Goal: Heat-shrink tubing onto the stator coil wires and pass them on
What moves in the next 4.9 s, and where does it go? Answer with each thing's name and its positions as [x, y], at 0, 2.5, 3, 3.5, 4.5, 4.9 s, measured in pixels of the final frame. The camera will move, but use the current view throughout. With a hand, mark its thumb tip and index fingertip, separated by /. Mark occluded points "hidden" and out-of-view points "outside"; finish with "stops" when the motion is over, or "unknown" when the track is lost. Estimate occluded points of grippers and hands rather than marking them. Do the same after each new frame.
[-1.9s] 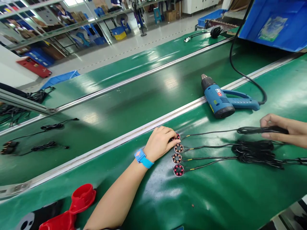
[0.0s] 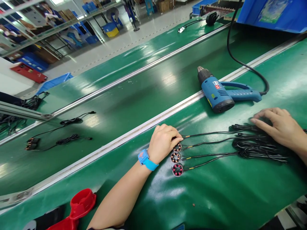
copper stator coil with black cable: [30, 147] hidden [54, 152] [125, 122] [177, 126] [178, 135]
copper stator coil with black cable: [33, 141] hidden [55, 141] [125, 114] [178, 119] [173, 126]
left hand: [183, 138]/[181, 139] [84, 115]/[85, 108] [171, 108]/[174, 107] [132, 122]/[131, 107] [182, 129]/[178, 119] [179, 129]/[176, 124]

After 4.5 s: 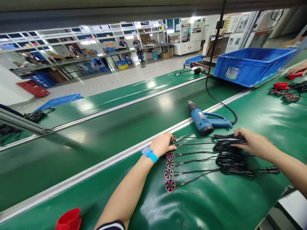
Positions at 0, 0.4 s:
copper stator coil with black cable: [172, 142] [174, 149]
right hand: [234, 141]/[237, 137] [231, 139]/[230, 136]

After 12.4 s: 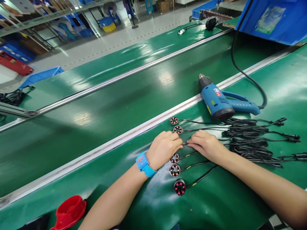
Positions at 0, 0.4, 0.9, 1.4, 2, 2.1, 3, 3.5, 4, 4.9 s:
pink stator coil with black cable: [178, 144] [178, 144] [179, 144] [179, 144] [178, 144] [177, 144] [175, 144] [175, 144] [171, 144] [171, 145]
left hand: [184, 147]/[177, 148] [183, 146]/[178, 147] [185, 146]/[180, 146] [184, 146]/[179, 147] [181, 148]/[179, 144] [182, 147]/[179, 144] [177, 148]/[177, 143] [178, 146]/[177, 146] [172, 146]/[175, 148] [173, 146]/[175, 149]
right hand: [189, 143]/[188, 145] [189, 144]/[188, 145] [188, 144]/[189, 145] [188, 144]/[190, 146] [188, 143]/[189, 146] [189, 143]/[189, 145] [188, 143]/[189, 144] [188, 143]/[188, 144] [183, 145]/[180, 146] [180, 144]/[178, 146]

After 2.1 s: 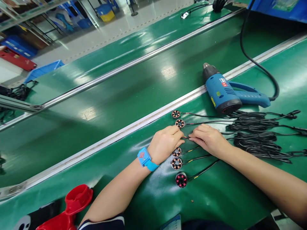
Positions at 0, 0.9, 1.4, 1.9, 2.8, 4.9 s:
pink stator coil with black cable: [179, 137] [177, 137] [177, 138] [174, 137] [174, 138] [173, 136]
left hand: [184, 140]/[181, 138] [179, 142]/[178, 137] [180, 140]/[179, 139] [174, 140]/[176, 142] [175, 140]/[176, 142] [175, 138]/[175, 136]
right hand: [191, 137]/[191, 139] [190, 137]/[191, 138] [190, 137]/[191, 138] [185, 138]/[182, 140] [182, 137]/[180, 139] unknown

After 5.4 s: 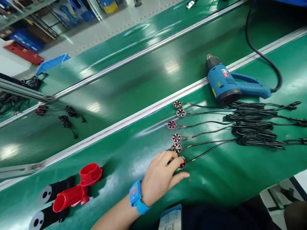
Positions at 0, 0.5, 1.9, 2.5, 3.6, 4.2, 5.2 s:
pink stator coil with black cable: [182, 162] [181, 168] [178, 178] stops
copper stator coil with black cable: [176, 148] [176, 148] [173, 154] [175, 159] [175, 162] stops
copper stator coil with black cable: [177, 137] [177, 137] [177, 137] [177, 137] [173, 146] stops
pink stator coil with black cable: [172, 125] [172, 125] [172, 125] [172, 125] [172, 125] [171, 128] [172, 135]
left hand: [188, 174]/[183, 161] [183, 171]/[178, 165] [178, 159]/[174, 155] [180, 168]/[176, 153] [178, 152]/[173, 140] [173, 131]/[172, 123] [180, 122]/[179, 117]

